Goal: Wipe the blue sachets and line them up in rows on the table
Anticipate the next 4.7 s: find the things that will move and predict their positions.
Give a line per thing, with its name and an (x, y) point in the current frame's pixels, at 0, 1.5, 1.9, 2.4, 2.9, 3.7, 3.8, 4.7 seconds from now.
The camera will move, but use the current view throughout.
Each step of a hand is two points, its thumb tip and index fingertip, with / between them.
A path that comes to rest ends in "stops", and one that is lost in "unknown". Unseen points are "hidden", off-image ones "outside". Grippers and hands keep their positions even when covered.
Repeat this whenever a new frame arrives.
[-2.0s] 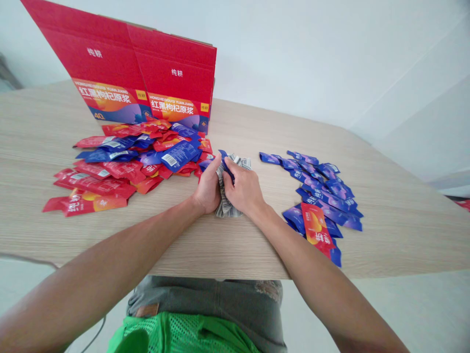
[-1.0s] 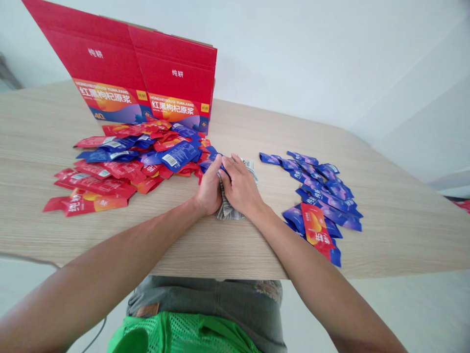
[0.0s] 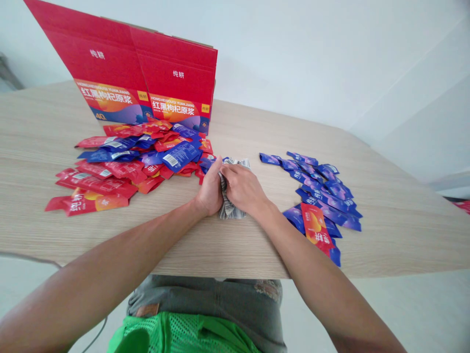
grey striped cloth: (230, 203) (232, 199) (235, 199) (239, 191) (240, 191) (240, 192) (240, 192) (233, 196)
blue sachet: (209, 162) (200, 154) (205, 157) stops
red sachet: (316, 228) (316, 228) (316, 228) (316, 228) (316, 241) (282, 193) (280, 194) (234, 152)
left hand: (224, 151)/(242, 157) (234, 165)/(243, 161) (239, 165)/(242, 159) (236, 165)/(246, 164) (237, 166)/(247, 166) (238, 167)/(244, 171) (240, 167)/(244, 170) (229, 152)/(246, 150)
right hand: (226, 180)/(213, 173) (200, 160)/(203, 155) (209, 151)/(215, 138) (274, 185)/(291, 175) (283, 200)/(302, 190) (276, 193)/(281, 181) (277, 194)/(278, 182) (231, 156)/(234, 145)

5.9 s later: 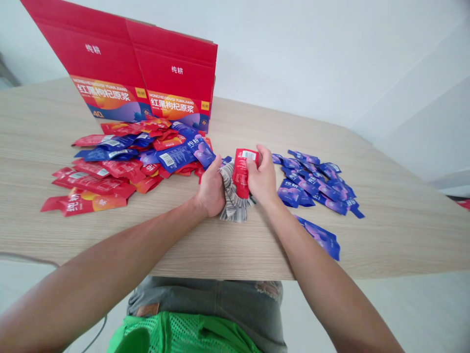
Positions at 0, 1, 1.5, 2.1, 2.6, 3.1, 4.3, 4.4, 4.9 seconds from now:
grey striped cloth: (234, 198) (233, 201) (234, 196) (231, 194) (244, 198) (240, 204) (247, 198) stops
red sachet: (244, 171) (236, 157) (223, 168) (220, 167) (238, 135) (207, 162) (237, 165) stops
left hand: (223, 154)/(247, 152) (225, 154)/(253, 148) (216, 149)/(238, 145) (218, 149)/(241, 146) (242, 172)/(260, 171) (246, 179)/(254, 179) (246, 182)/(256, 184) stops
right hand: (251, 155)/(256, 142) (230, 164)/(239, 140) (214, 173)/(220, 154) (224, 174)/(214, 163) (240, 119)/(235, 123) (213, 159)/(216, 145) (278, 181)/(288, 175) (278, 182)/(286, 175) (275, 174)/(280, 169)

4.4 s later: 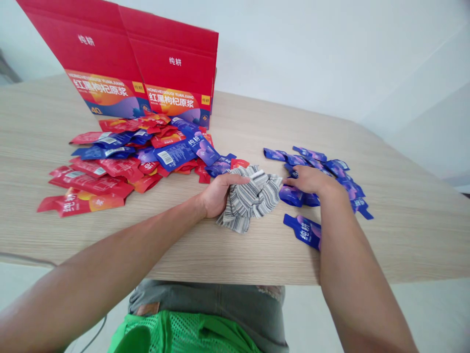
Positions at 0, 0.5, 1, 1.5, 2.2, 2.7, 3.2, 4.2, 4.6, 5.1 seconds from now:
grey striped cloth: (250, 198) (249, 198) (251, 197) (247, 195) (245, 193) (245, 192) (235, 197) (231, 167) (234, 194) (233, 201)
blue sachet: (292, 196) (292, 196) (287, 180) (282, 165) (276, 159) (272, 156) (236, 159) (218, 159) (248, 160) (226, 159)
left hand: (248, 181)/(260, 183) (249, 181)/(262, 182) (249, 182)/(259, 184) (246, 178)/(257, 178) (243, 174)/(255, 170) (235, 167)/(250, 167) (222, 155)/(244, 152) (202, 144)/(232, 139) (219, 148)/(250, 147) (215, 149)/(240, 145)

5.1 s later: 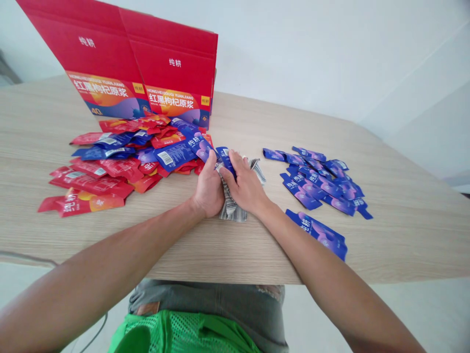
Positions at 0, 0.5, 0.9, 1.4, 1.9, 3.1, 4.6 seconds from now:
grey striped cloth: (232, 201) (232, 194) (232, 196) (232, 196) (237, 189) (245, 198) (246, 203)
blue sachet: (225, 160) (232, 156) (230, 156) (226, 160) (249, 154) (224, 151) (224, 151)
blue sachet: (320, 233) (320, 233) (320, 233) (320, 233) (320, 233) (320, 233) (323, 259)
left hand: (214, 149)/(240, 145) (214, 145)/(244, 145) (215, 147)/(244, 146) (215, 149)/(241, 148) (232, 155)/(252, 152) (248, 178)/(260, 181) (252, 188)/(254, 185)
right hand: (220, 168)/(222, 149) (244, 152)/(233, 145) (229, 163)/(226, 155) (224, 171)/(220, 163) (258, 150)/(259, 141) (297, 185)/(294, 170) (295, 222)/(301, 206)

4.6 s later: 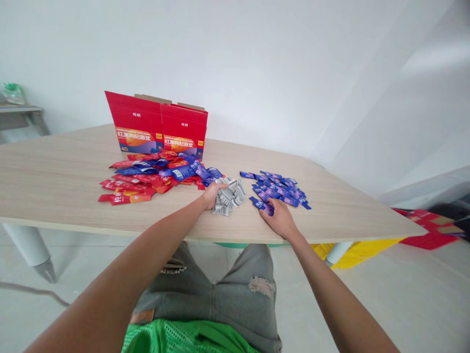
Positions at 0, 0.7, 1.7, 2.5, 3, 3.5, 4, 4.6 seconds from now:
blue sachet: (263, 205) (261, 188) (216, 172) (229, 175) (222, 178) (230, 170) (223, 180) (223, 164)
left hand: (231, 186)/(233, 185) (227, 182)/(234, 183) (209, 171)/(225, 172) (226, 189)/(228, 179) (223, 193)/(222, 185) (225, 191)/(226, 180) (224, 194)/(223, 186) (225, 195)/(224, 187)
right hand: (261, 209)/(265, 201) (260, 193)/(263, 185) (218, 185)/(212, 174) (231, 173)/(231, 169) (217, 187)/(219, 175) (233, 174)/(231, 162) (219, 190)/(217, 177) (227, 165)/(223, 159)

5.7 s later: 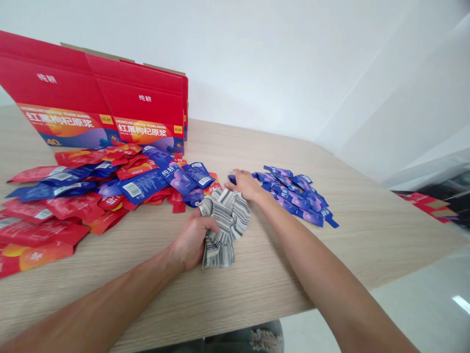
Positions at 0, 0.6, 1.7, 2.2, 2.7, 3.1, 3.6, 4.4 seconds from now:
grey striped cloth: (224, 224) (222, 224) (217, 235) (216, 229) (214, 234) (216, 220) (217, 229) (223, 226)
blue sachet: (234, 178) hidden (210, 190) (232, 201) (216, 200) (213, 209) (231, 199) (201, 186)
left hand: (222, 231)/(221, 210) (218, 211)/(224, 201) (204, 194)/(221, 190) (201, 196)/(225, 189) (201, 196)/(222, 190) (200, 197)/(220, 193) (200, 196)/(222, 191) (205, 196)/(227, 195)
right hand: (226, 184)/(232, 175) (241, 180)/(237, 168) (192, 222)/(204, 191) (238, 201)/(233, 180) (205, 216)/(213, 191) (198, 237)/(207, 202) (235, 188)/(224, 181) (207, 171)/(206, 166)

